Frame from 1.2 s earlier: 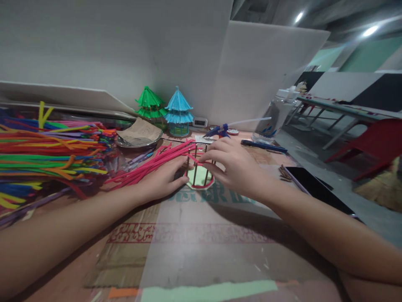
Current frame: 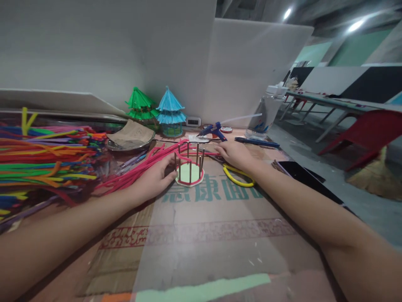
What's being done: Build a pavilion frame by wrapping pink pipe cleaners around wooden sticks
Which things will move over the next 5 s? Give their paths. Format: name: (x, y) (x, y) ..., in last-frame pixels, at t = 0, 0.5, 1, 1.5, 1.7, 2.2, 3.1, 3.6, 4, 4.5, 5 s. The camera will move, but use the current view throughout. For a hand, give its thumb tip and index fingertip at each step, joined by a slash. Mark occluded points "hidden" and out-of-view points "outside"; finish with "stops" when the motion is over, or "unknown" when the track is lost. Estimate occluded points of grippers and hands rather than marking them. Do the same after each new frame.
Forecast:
right hand: (215, 147)/(217, 152) (203, 157)/(197, 151) (196, 156)/(197, 162) (213, 133)/(219, 138) (215, 141)/(212, 143) (192, 167)/(189, 165) (207, 132)/(213, 140) (194, 163)/(195, 165) (210, 130)/(214, 143) (237, 142)/(235, 145) (233, 159)/(229, 153)

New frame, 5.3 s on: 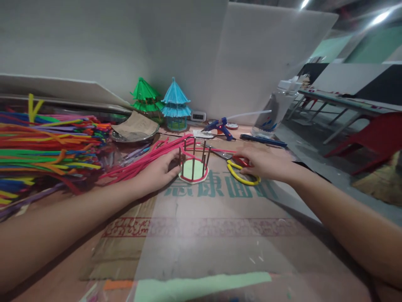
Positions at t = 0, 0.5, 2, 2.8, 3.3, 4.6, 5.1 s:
pavilion frame of wooden sticks on a green base: (194, 164) (193, 163) (191, 163) (185, 149) (191, 150) (191, 154) (190, 155)
scissors with yellow and orange handles: (231, 161) (244, 159) (245, 150) (220, 175) (218, 173) (223, 169) (225, 171)
left hand: (184, 167)/(187, 161) (183, 167)/(186, 162) (183, 163)/(181, 165) (185, 160)/(177, 157) (191, 166)/(189, 163) (189, 164)/(188, 159) (189, 163)/(186, 159)
right hand: (241, 171)/(234, 160) (248, 169)/(239, 163) (228, 159)/(234, 146) (211, 185)/(217, 175) (207, 183)/(211, 172) (208, 180)/(213, 165) (212, 180)/(217, 165)

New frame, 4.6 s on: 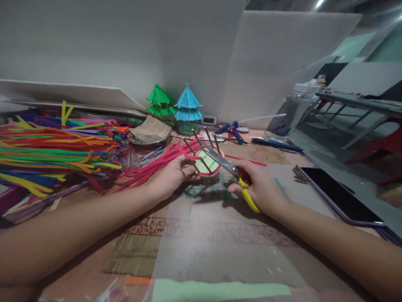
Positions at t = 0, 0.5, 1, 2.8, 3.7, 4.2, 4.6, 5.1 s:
pavilion frame of wooden sticks on a green base: (204, 158) (203, 158) (206, 161) (209, 166) stops
scissors with yellow and orange handles: (236, 173) (238, 175) (241, 158) (247, 175) stops
left hand: (203, 167)/(200, 163) (203, 166)/(199, 162) (197, 164)/(199, 153) (198, 174)/(194, 176) stops
right hand: (222, 184)/(226, 169) (226, 184)/(230, 169) (242, 165)/(241, 155) (271, 248)/(267, 249) (214, 158)/(220, 162) (216, 161)/(217, 160) (218, 155)/(218, 157) (217, 154)/(217, 156)

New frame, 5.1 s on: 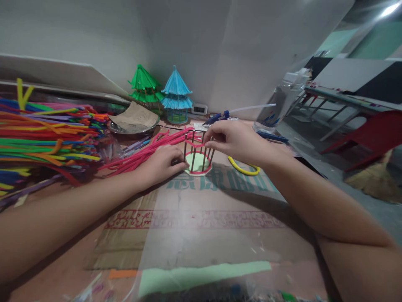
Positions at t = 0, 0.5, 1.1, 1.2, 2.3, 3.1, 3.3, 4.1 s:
right hand: (207, 144)/(207, 145) (213, 144)/(204, 149) (210, 134)/(210, 137) (219, 124)/(223, 135) (209, 174)/(204, 174) (218, 169)/(208, 147) stops

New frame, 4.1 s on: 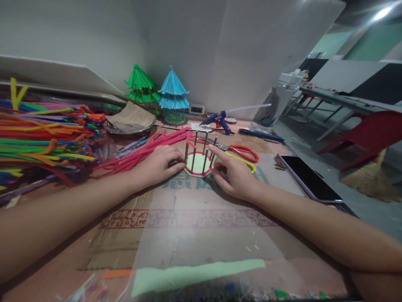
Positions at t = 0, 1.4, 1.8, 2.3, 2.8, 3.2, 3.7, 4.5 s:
single pink pipe cleaner: hidden hidden hidden hidden hidden (207, 142) (200, 130) (298, 139)
left hand: (185, 165)/(185, 165) (185, 164)/(185, 164) (185, 164)/(185, 164) (174, 155)/(176, 154) (176, 157)/(178, 158) (187, 139)/(184, 139) (175, 115)/(172, 117) (213, 126)/(202, 132)
right hand: (215, 171)/(205, 146) (214, 170)/(204, 149) (214, 170)/(204, 148) (233, 149)/(228, 142) (219, 154)/(219, 146) (228, 155)/(220, 145) (231, 154)/(230, 150) (222, 147)/(208, 141)

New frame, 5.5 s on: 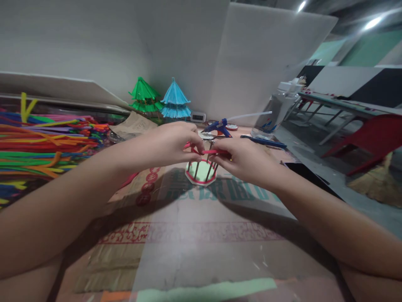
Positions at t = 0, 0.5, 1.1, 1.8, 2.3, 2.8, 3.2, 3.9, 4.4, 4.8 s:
left hand: (202, 157)/(200, 157) (206, 151)/(200, 154) (202, 151)/(200, 155) (197, 153)/(200, 156) (202, 154)/(201, 159) (203, 155)/(203, 157) (202, 155)/(202, 159) (202, 155)/(202, 160) (203, 153)/(208, 158) (205, 154)/(210, 159)
right hand: (213, 156)/(218, 162) (214, 155)/(221, 162) (216, 149)/(209, 154) (218, 151)/(210, 159) (211, 158)/(212, 160) (213, 159)/(218, 162) stops

